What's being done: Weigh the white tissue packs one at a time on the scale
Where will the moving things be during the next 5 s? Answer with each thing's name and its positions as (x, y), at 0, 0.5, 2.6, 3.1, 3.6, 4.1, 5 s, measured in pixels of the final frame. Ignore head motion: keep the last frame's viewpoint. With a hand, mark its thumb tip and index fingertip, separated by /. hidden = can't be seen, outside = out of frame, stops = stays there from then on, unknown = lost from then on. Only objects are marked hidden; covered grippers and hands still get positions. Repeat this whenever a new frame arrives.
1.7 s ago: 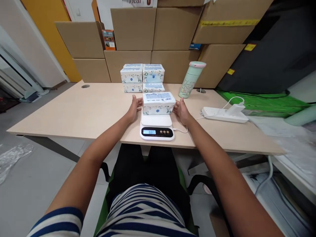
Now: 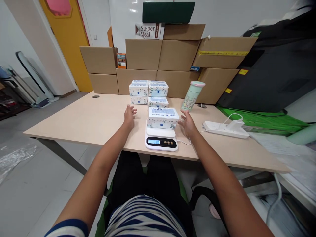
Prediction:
white floral tissue pack: (163, 118) (163, 118) (125, 104) (124, 102) (125, 105) (128, 106) (139, 104)
left hand: (126, 104)/(134, 107) (115, 109)/(124, 106) (123, 106)/(114, 100) (125, 111)/(126, 109) (120, 108)/(120, 106) (125, 110)/(121, 104) (135, 109)/(133, 101)
right hand: (187, 109)/(178, 109) (197, 112)/(191, 113) (141, 113)/(144, 100) (180, 115)/(189, 102) (181, 116)/(194, 101) (183, 116)/(195, 102) (184, 116)/(195, 104)

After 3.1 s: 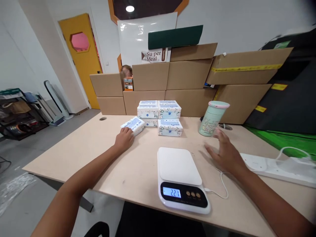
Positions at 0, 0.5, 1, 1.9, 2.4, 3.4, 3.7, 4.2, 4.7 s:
white floral tissue pack: (133, 126) (133, 130) (137, 132) (149, 127) (150, 127) (149, 124) stops
left hand: (134, 137)/(135, 134) (128, 135)/(128, 132) (134, 137)/(130, 130) (145, 133)/(142, 124) (142, 120)/(144, 123) (173, 134)/(172, 126) (179, 131)/(178, 118) (176, 137)/(176, 120) (179, 138)/(175, 121)
right hand: (204, 144)/(214, 128) (207, 148)/(224, 129) (210, 148)/(225, 130) (211, 148)/(225, 131) (217, 146)/(234, 129) (200, 139)/(209, 123) (220, 133)/(238, 119) (228, 138)/(241, 125) (227, 142)/(241, 127)

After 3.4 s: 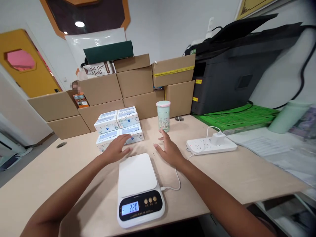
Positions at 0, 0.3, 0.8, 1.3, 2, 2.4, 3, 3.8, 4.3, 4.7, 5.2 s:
white floral tissue pack: (133, 134) (135, 133) (134, 136) (135, 141) (139, 167) (140, 171) stops
left hand: (132, 147)/(132, 137) (141, 140)/(139, 126) (141, 145)/(139, 129) (143, 146)/(138, 130) (146, 181)/(146, 151) (137, 162)/(136, 138) (112, 150)/(103, 140) (116, 146)/(108, 138) (102, 149)/(105, 144) (109, 166)/(113, 172) (99, 160)/(110, 165)
right hand: (155, 144)/(159, 128) (167, 135)/(176, 120) (171, 139)/(178, 125) (173, 142)/(179, 126) (171, 142)/(172, 130) (168, 145)/(169, 133) (169, 144)/(170, 132) (176, 142)/(176, 130) (164, 149)/(163, 141) (178, 153)/(165, 139) (167, 153)/(164, 143)

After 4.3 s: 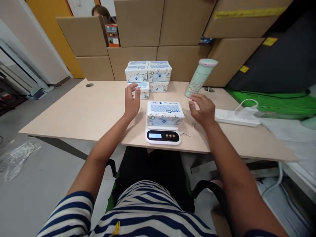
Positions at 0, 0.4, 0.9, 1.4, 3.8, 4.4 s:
white floral tissue pack: (165, 113) (165, 113) (165, 113) (165, 113) (135, 84) (135, 83)
left hand: (137, 87)/(136, 86) (138, 104)/(139, 111) (129, 100)/(136, 107) (132, 101)/(137, 108) (126, 82)/(122, 78) (129, 88)/(123, 72)
right hand: (190, 102)/(188, 97) (206, 105)/(193, 94) (192, 105)/(188, 99) (191, 107)/(183, 101) (145, 91)/(142, 81) (155, 84)/(151, 70)

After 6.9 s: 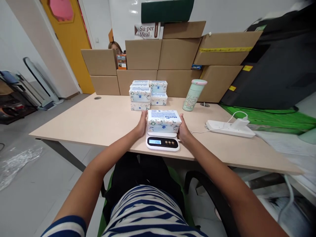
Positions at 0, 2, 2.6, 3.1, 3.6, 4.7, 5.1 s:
white floral tissue pack: (164, 122) (163, 122) (163, 122) (163, 122) (151, 112) (142, 112) (139, 111)
right hand: (180, 113)/(166, 114) (189, 112)/(178, 111) (190, 112)/(180, 110) (197, 115)/(198, 112) (158, 105)/(161, 96) (150, 115)/(150, 108) (156, 102)/(157, 96)

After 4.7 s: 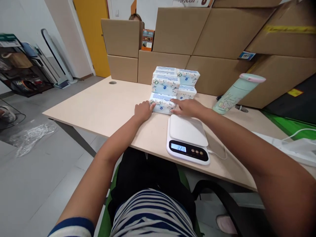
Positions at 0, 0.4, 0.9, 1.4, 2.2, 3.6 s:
white floral tissue pack: (187, 93) (180, 92) (183, 94) (184, 97) (199, 112) (190, 126)
left hand: (154, 103)/(150, 108) (144, 95)/(141, 97) (139, 96)/(137, 94) (140, 98)/(139, 97) (142, 98)/(137, 92) (141, 98)/(136, 93)
right hand: (172, 110)/(172, 100) (179, 94)/(182, 87) (181, 101)/(184, 93) (178, 101)/(183, 95) (196, 125)/(201, 91) (191, 123)/(189, 101)

